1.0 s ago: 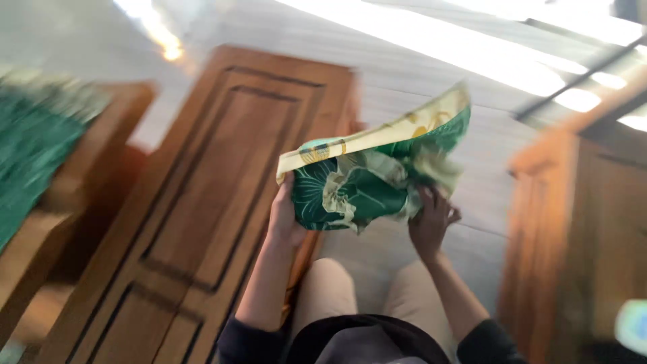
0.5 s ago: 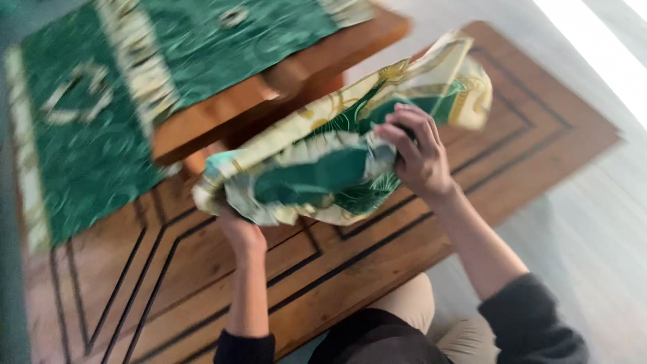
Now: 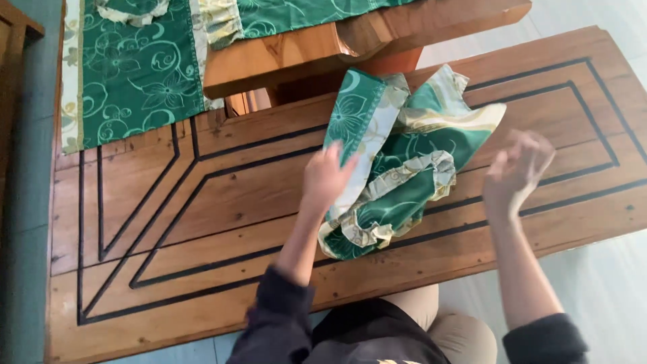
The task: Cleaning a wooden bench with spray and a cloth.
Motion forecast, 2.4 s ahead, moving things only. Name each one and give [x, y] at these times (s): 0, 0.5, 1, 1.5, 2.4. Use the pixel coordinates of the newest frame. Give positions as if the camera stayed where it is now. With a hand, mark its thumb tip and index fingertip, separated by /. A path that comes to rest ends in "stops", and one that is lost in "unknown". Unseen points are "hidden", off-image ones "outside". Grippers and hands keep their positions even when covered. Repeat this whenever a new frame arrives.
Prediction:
green floral cloth cover with ruffled heart: [399, 167] [372, 155] [400, 174] [406, 188] [402, 180]
left hand: [357, 158]/[338, 144] [285, 116]/[280, 120] [238, 224]/[224, 226] [268, 164]/[251, 148] [469, 141]/[458, 115]
right hand: [468, 174]/[455, 159] [425, 151]/[420, 142] [546, 182]/[568, 178] [482, 171]/[508, 158] [601, 136]/[604, 135]

